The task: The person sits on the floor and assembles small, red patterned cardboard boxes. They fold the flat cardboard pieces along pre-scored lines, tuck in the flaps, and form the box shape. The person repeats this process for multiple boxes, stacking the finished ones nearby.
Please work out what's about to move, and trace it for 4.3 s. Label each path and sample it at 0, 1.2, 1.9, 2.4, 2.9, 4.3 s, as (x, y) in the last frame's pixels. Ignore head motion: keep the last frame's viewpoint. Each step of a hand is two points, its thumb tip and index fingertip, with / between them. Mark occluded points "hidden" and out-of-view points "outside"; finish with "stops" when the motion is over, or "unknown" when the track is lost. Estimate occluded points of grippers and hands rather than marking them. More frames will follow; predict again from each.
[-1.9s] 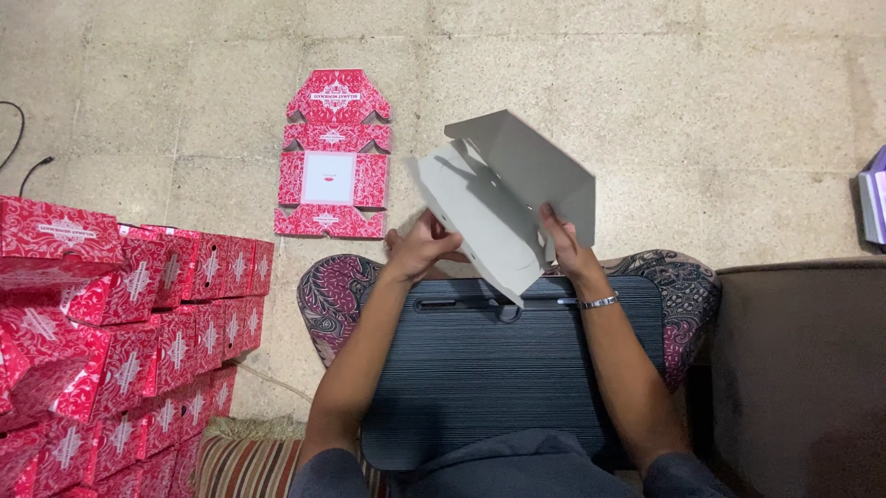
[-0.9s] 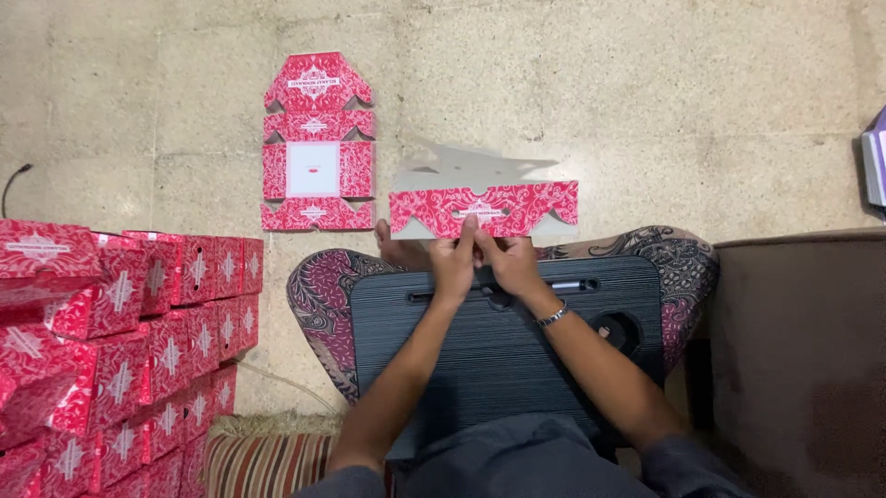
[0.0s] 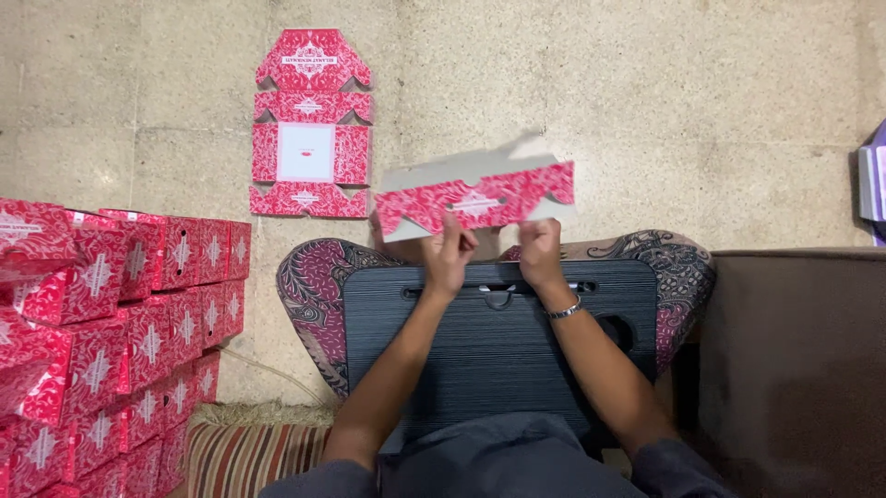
red patterned cardboard box: (476, 191) (468, 190) (438, 151) (430, 178) (425, 181) (458, 292)
left hand: (447, 215)/(477, 243) (388, 244)/(398, 188) (403, 211)/(384, 180) (383, 205)/(357, 176) (386, 216)/(365, 181) (412, 230)/(400, 183)
right hand: (525, 223)/(512, 242) (532, 249)/(531, 238) (545, 196)/(557, 167) (516, 217)/(508, 213) (501, 227)/(496, 234) (531, 414)/(559, 401)

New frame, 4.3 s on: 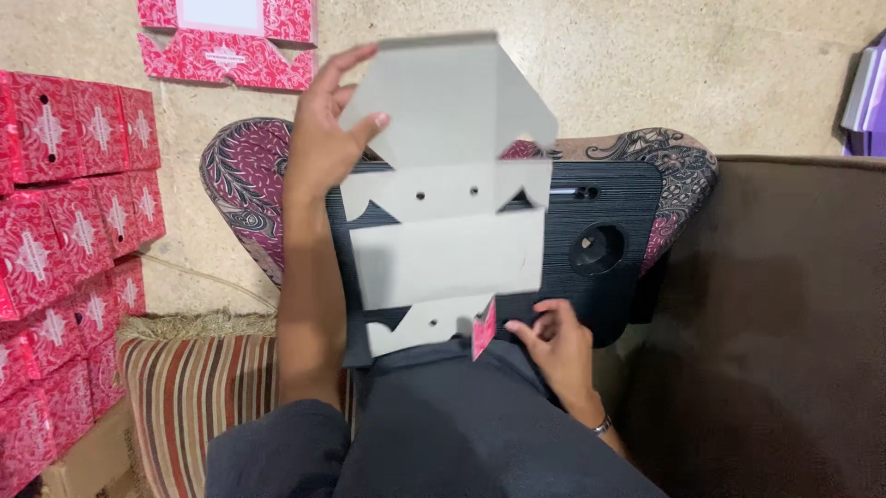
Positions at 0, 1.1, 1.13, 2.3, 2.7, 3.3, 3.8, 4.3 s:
red patterned cardboard box: (446, 201) (443, 203) (441, 202) (437, 219) (441, 224) (433, 229) (427, 246) (432, 244)
left hand: (387, 116)/(372, 43) (392, 117)/(378, 54) (392, 114)/(386, 61) (485, 229)/(498, 152) (486, 237)/(494, 148) (474, 213)/(500, 174) (473, 229)/(494, 202) (485, 230)/(498, 159)
right hand: (510, 327)/(538, 313) (459, 289)/(488, 232) (452, 297)/(481, 233) (547, 260)/(565, 225) (529, 210)/(517, 236) (490, 203)/(487, 206) (487, 214)/(493, 241) (488, 239)/(499, 260)

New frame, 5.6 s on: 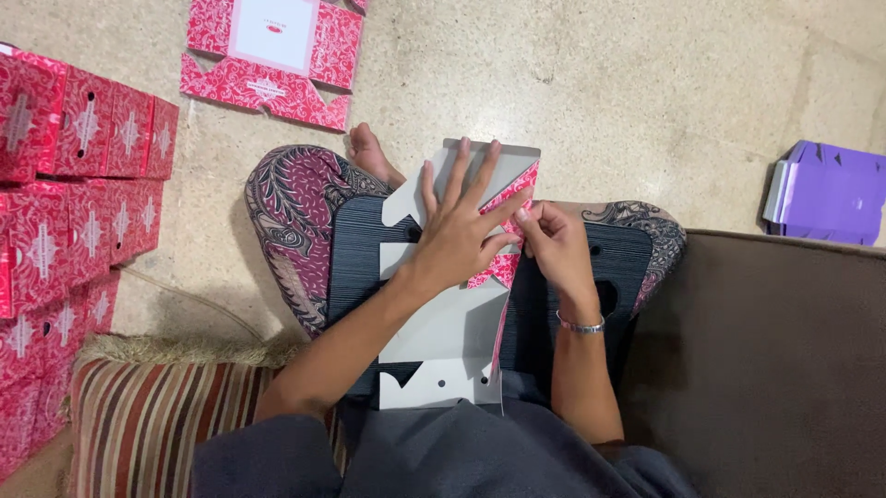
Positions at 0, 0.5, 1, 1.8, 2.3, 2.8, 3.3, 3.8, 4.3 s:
red patterned cardboard box: (454, 279) (469, 290) (472, 289) (498, 280) (498, 257) (492, 256) (473, 280) (479, 282) (484, 267)
left hand: (520, 238)/(534, 189) (531, 254)/(531, 189) (532, 278)/(532, 200) (532, 290)/(539, 220) (439, 137)/(440, 105) (500, 151)/(496, 146) (498, 163)/(495, 173) (511, 175)/(500, 191) (502, 187)/(489, 203)
right hand: (517, 210)/(521, 232) (524, 218)/(524, 236) (533, 198)/(527, 212) (542, 147)/(538, 164) (572, 130)/(565, 157) (577, 136)/(562, 153) (513, 149)/(516, 153) (509, 154)/(512, 163) (525, 132)/(529, 141)

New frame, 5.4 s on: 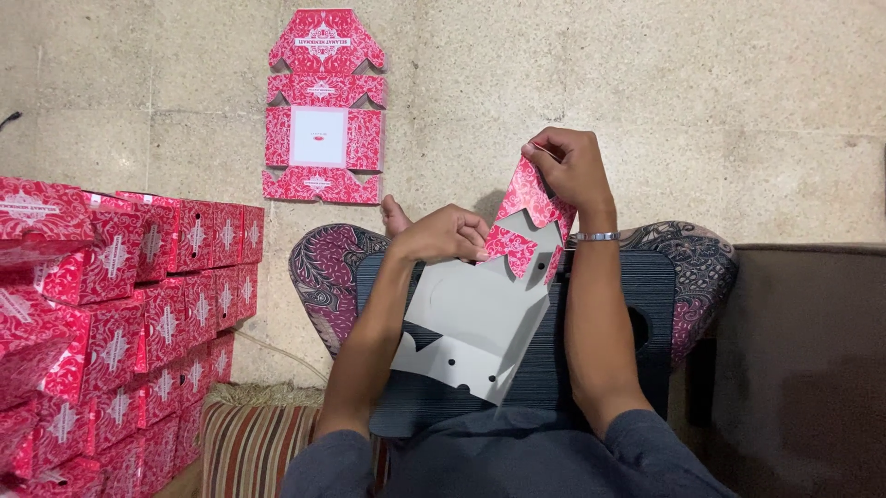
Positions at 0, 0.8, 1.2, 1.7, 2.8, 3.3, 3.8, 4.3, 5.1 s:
red patterned cardboard box: (491, 284) (481, 205) (496, 185) (479, 198) (506, 177) (523, 167) (519, 155) (529, 161) (486, 215)
left hand: (483, 260)/(488, 249) (453, 201)/(436, 167) (450, 200)/(455, 188) (456, 191)/(461, 191) (474, 216)/(444, 236) (456, 189)/(469, 210) (458, 196)/(467, 201) (476, 232)/(484, 207) (466, 213)/(446, 170)
right hand: (526, 149)/(524, 152) (488, 163)/(489, 171) (516, 135)/(516, 139) (496, 138)/(490, 140) (494, 159)/(509, 139) (530, 131)/(547, 113) (523, 126)/(534, 124) (531, 125)/(543, 126) (488, 188)/(474, 162)

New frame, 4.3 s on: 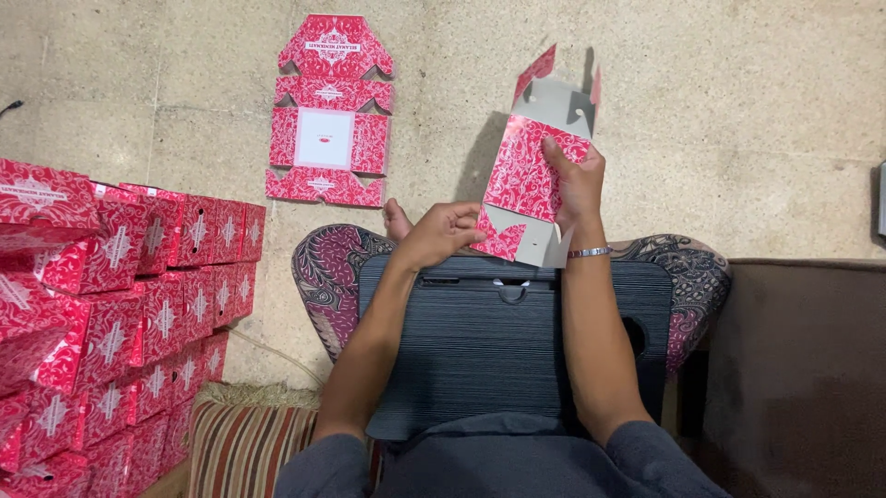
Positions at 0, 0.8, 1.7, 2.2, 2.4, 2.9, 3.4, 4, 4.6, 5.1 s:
red patterned cardboard box: (537, 169) (494, 219) (433, 155) (438, 157) (430, 160) (443, 152) (452, 160) (437, 166) (477, 100) (419, 132)
left hand: (481, 237)/(490, 212) (476, 215)/(458, 173) (416, 173)/(412, 179) (428, 186)/(427, 209) (438, 187)/(436, 205) (444, 190)/(425, 153) (399, 179)/(375, 155) (451, 188)/(448, 160) (462, 195)/(409, 147) (393, 173)/(385, 167)
right hand: (541, 133)/(552, 135) (496, 193)/(483, 167) (489, 163)/(501, 174) (481, 166)/(486, 165) (474, 173)/(475, 157) (499, 159)/(499, 168) (493, 157)/(502, 172) (470, 181)/(481, 187) (477, 165)/(475, 163) (498, 181)/(484, 177)

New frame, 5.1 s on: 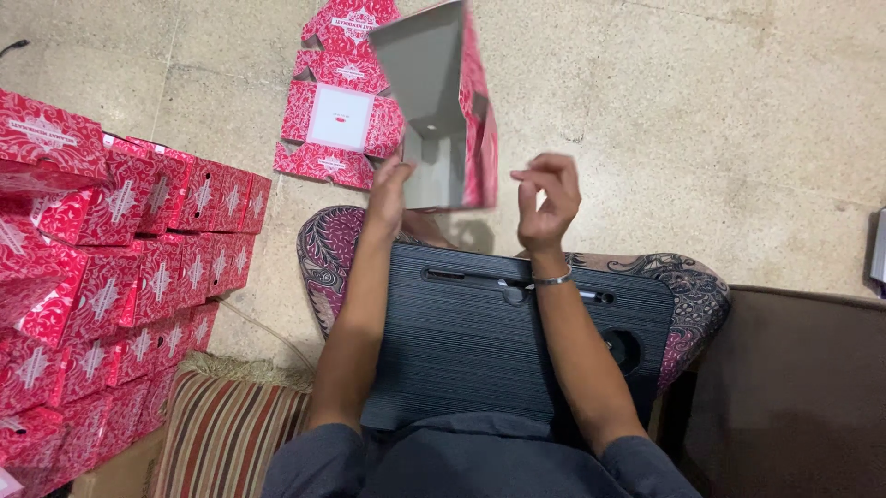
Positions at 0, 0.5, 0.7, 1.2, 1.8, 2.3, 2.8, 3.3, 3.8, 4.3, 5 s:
red patterned cardboard box: (443, 122) (492, 169) (499, 151) (503, 159) (476, 158) (478, 152) (482, 153) (472, 160) (504, 177) (492, 222) (468, 313)
left hand: (413, 160)/(404, 153) (437, 181)/(439, 164) (424, 160)/(421, 140) (484, 205)/(476, 215) (467, 205)/(472, 193) (468, 183)/(468, 177) (472, 187)/(461, 160) (485, 197)/(495, 173) (403, 158)/(389, 121) (428, 184)/(421, 137) (476, 204)/(472, 212)
right hand: (525, 179)/(510, 174) (501, 186)/(513, 187) (505, 168)/(519, 178) (506, 162)/(518, 168) (478, 187)/(491, 182) (486, 189)/(494, 185) (491, 174)/(503, 174) (481, 185)/(489, 183) (563, 174)/(561, 183) (544, 212)/(547, 214) (494, 224)/(488, 206)

